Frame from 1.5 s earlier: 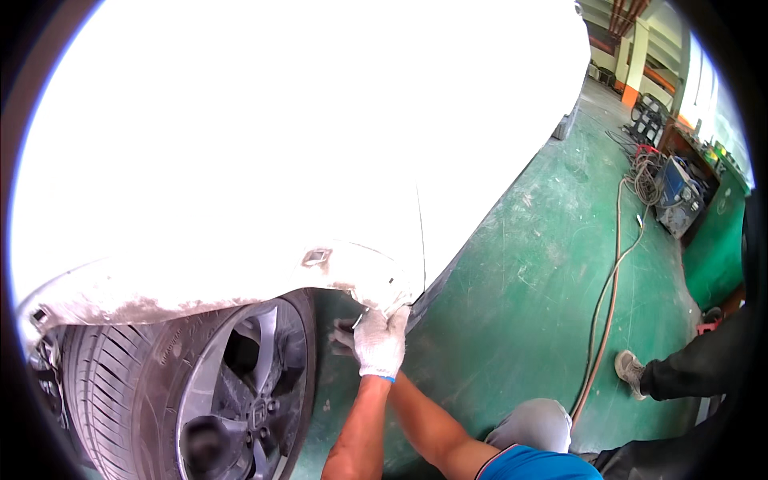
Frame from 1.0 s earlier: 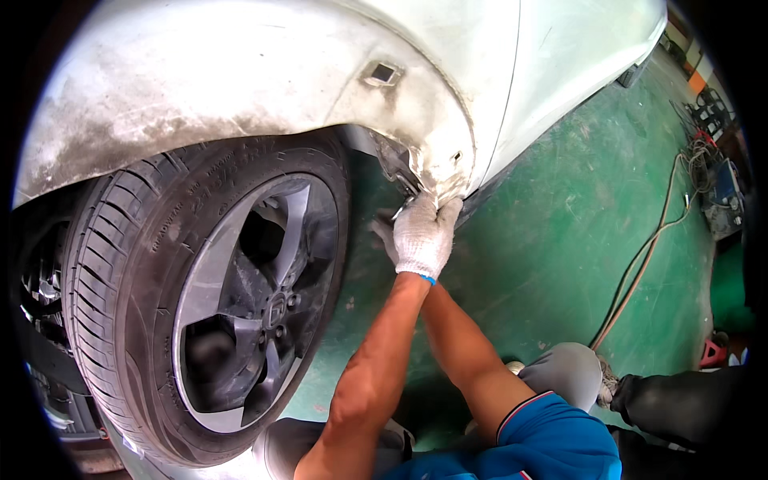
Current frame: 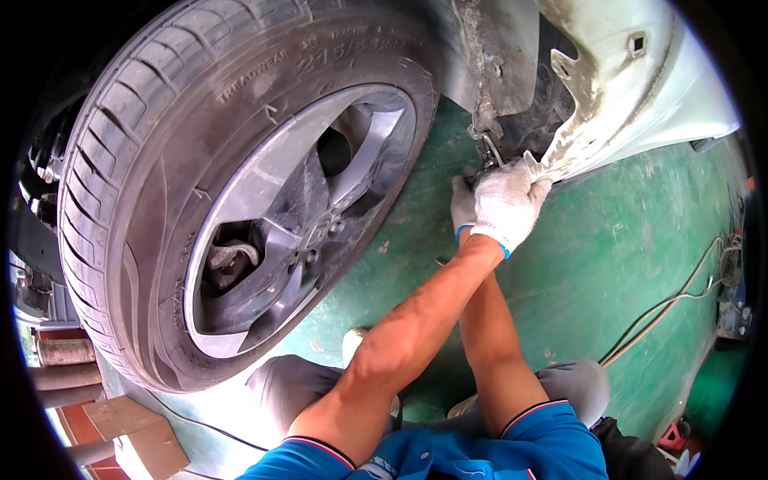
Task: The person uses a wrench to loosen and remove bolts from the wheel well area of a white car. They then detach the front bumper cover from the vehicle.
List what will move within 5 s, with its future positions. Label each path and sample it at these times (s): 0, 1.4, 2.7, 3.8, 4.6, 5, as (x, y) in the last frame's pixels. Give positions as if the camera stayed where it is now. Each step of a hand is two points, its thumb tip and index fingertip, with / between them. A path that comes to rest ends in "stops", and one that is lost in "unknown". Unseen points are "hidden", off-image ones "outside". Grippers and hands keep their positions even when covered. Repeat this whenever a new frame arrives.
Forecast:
white car fender panel: (612, 78) (627, 86) (631, 88) stops
metal ratchet wrench: (479, 168) (476, 172) (475, 170) hidden (478, 241) hidden
left hand: (542, 184)/(527, 171) (545, 178)/(530, 171) (546, 181)/(532, 168) (476, 153)/(461, 148) (457, 199)/(447, 195) (497, 134)/(502, 132)
right hand: (442, 170)/(441, 165) (457, 165)/(454, 164) (470, 164)/(465, 160) (469, 242)/(470, 242) (476, 247)/(477, 247) (474, 243)/(476, 242)

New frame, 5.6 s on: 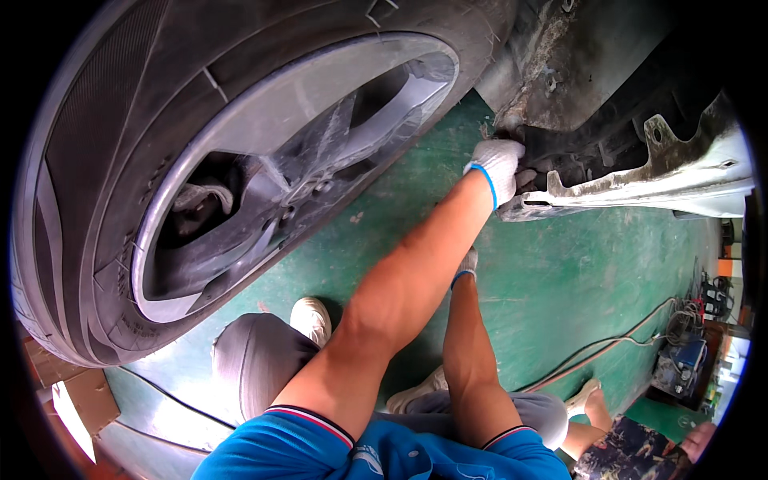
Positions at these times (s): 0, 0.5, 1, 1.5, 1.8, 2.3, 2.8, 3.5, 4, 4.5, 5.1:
black plastic fender liner: (600, 144) (600, 144) (600, 144) (600, 144) (600, 144) (593, 132) (583, 140) (522, 139) (520, 125) (535, 131) hidden
left hand: (522, 147)/(525, 142) (523, 136)/(526, 136) (528, 152)/(526, 146) (523, 152)/(521, 148) (505, 151)/(506, 149) (498, 140)/(495, 139) (526, 159)/(513, 140) (481, 110)/(497, 113) (487, 117)/(500, 118) (493, 111)/(490, 92) (579, 98)/(577, 49)
right hand: (448, 235)/(448, 234) (453, 238)/(454, 238) (451, 238)/(453, 240) (451, 242)/(452, 244) (451, 238)/(454, 242) (451, 234)/(452, 243) (456, 237)/(457, 239) (450, 229)/(449, 226) (449, 228)/(451, 226) (467, 223)/(468, 222) (561, 212)/(538, 178)

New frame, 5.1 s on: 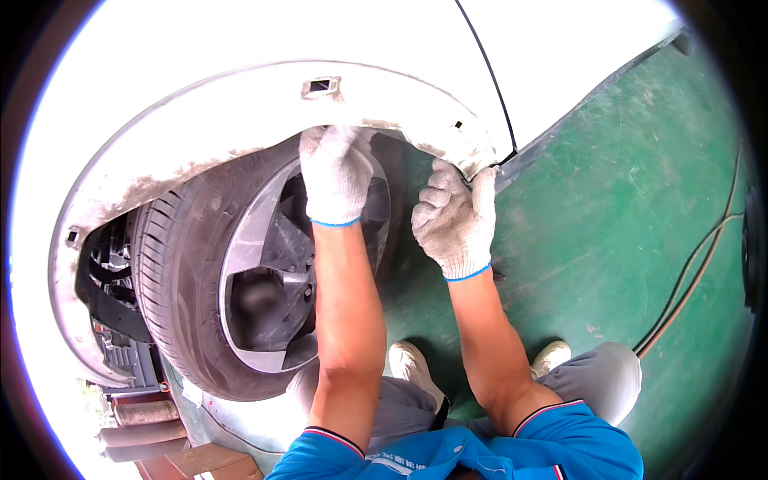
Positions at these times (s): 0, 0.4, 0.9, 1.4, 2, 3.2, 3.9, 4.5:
white car fender panel: (264, 60) (258, 58) (247, 61) (375, 47) (423, 30) (371, 46) (368, 40) (460, 92)
black plastic fender liner: hidden hidden hidden (404, 121) (368, 140) (399, 136) (415, 140) (318, 190)
left hand: (353, 123)/(339, 88) (315, 107)/(305, 84) (263, 100)/(285, 72) (329, 109)/(316, 87) (307, 115)/(304, 95) (409, 183)/(403, 179) (423, 217)/(417, 211) (387, 317)/(390, 276)
right hand: (490, 168)/(441, 164) (485, 165)/(465, 185) (486, 166)/(467, 185) (495, 160)/(467, 161) (491, 157)/(471, 160) (496, 159)/(466, 159) (497, 158)/(474, 168) (491, 161)/(470, 165)

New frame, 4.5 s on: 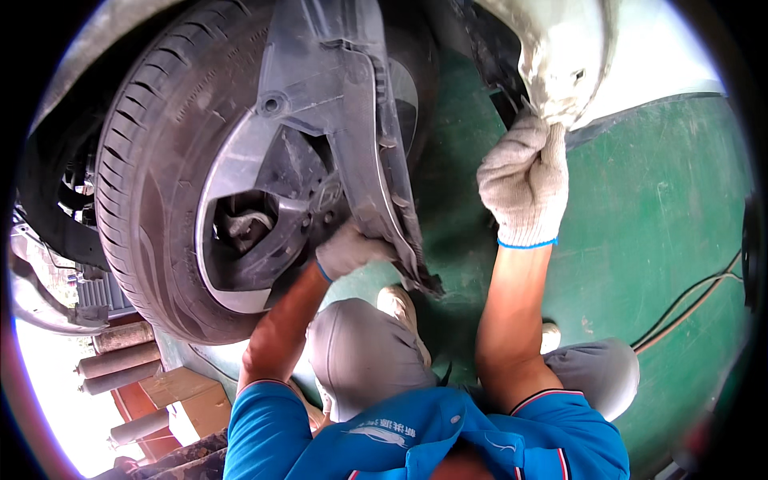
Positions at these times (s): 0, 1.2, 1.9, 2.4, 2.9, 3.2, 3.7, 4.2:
white car fender panel: (564, 42) (205, 11) (215, 51) hidden hidden hidden hidden hidden
left hand: (396, 264)/(407, 217) (424, 215)/(425, 192) (208, 160)/(198, 119) unknown
right hand: (566, 126)/(542, 122) (562, 128)/(538, 125) (516, 131)/(483, 113) (424, 73)/(358, 56) (432, 66)/(374, 48) (360, 102)/(377, 30) (376, 84)/(394, 20) (302, 72)/(331, 75)

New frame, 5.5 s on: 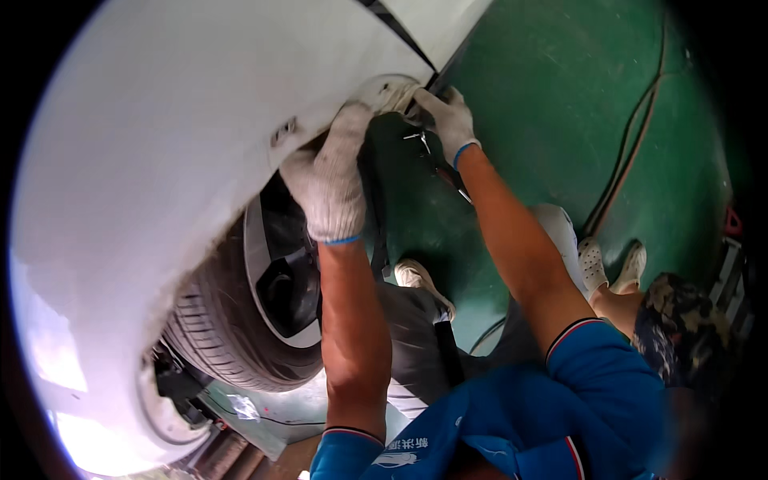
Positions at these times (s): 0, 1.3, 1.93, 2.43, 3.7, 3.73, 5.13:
white car fender panel: (192, 120) (155, 190) (137, 215) (55, 264) hidden hidden hidden
left hand: (357, 112)/(348, 103) (403, 111)/(368, 104) (371, 176)/(360, 161) (383, 176)/(377, 159) unknown
right hand: (418, 97)/(431, 100) (430, 104)/(447, 86) (426, 104)/(438, 78) unknown

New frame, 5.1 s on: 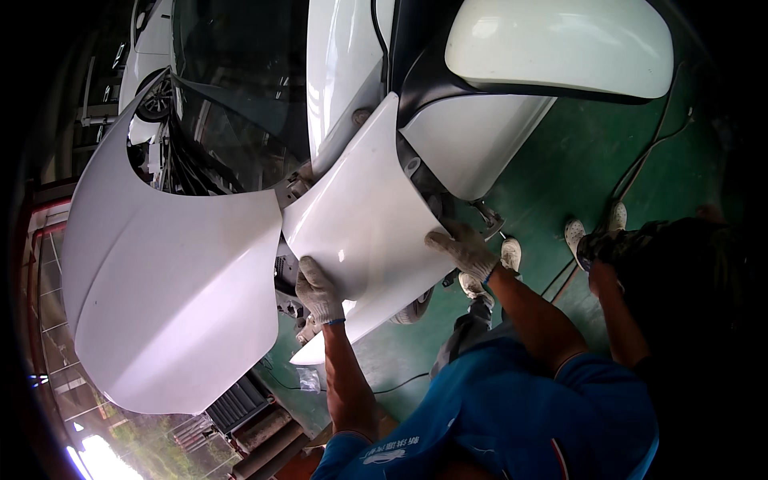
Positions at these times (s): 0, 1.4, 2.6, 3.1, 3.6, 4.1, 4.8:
white car fender panel: (366, 228) (363, 243) (364, 235) (366, 241) (374, 240) (377, 231) (379, 237)
left hand: (303, 258)/(320, 257) (293, 246)/(301, 239) (287, 245)/(302, 241) (292, 248)/(305, 240) (310, 243)/(329, 246) (313, 246)/(328, 250) (312, 265)/(327, 275)
right hand: (428, 238)/(428, 233) (463, 211)/(458, 201) (471, 243)/(472, 202) (495, 237)/(498, 226) (440, 233)/(441, 218) (445, 229)/(441, 218) (448, 230)/(449, 237)

